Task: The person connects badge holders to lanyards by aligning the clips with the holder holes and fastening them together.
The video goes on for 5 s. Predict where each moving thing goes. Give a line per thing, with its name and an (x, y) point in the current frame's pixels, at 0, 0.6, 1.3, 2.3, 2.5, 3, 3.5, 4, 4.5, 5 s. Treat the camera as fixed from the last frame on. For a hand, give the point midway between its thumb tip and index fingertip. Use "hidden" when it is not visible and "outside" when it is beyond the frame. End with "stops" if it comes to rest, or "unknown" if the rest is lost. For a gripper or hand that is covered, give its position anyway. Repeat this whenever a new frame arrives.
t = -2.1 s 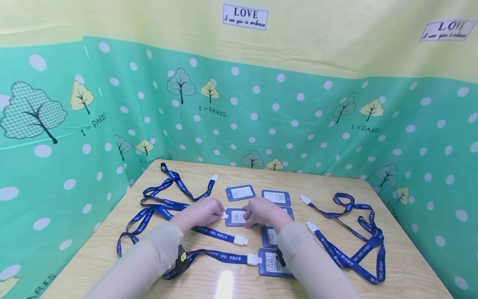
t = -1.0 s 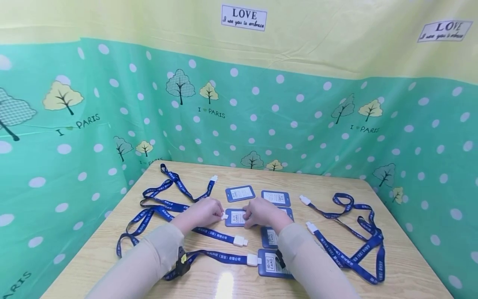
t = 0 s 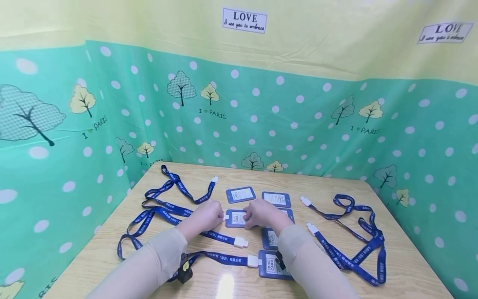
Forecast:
blue lanyard with white clip: (172, 208) (171, 208) (161, 202) stops
left hand: (220, 222) (219, 223) (226, 189) (218, 163) (216, 166) (211, 175) (207, 192) (205, 194) (205, 198) (197, 202)
right hand: (240, 227) (240, 225) (247, 185) (249, 157) (246, 162) (238, 177) (236, 183) (235, 186) (233, 191) (232, 195)

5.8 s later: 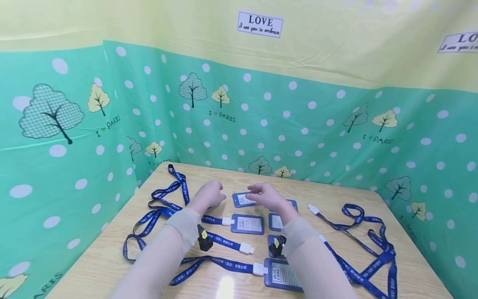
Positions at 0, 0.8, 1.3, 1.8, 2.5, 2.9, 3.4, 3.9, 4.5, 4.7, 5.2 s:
left hand: (220, 193) (219, 201) (221, 204) stops
right hand: (243, 193) (240, 197) (243, 201) (244, 197) (250, 188) (249, 196) (247, 194) (246, 200) (247, 207) stops

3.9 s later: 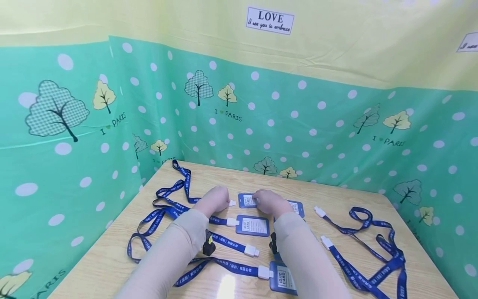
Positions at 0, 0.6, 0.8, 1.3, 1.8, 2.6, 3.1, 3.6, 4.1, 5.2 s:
right hand: (252, 201) (253, 208) (253, 208) (252, 211) stops

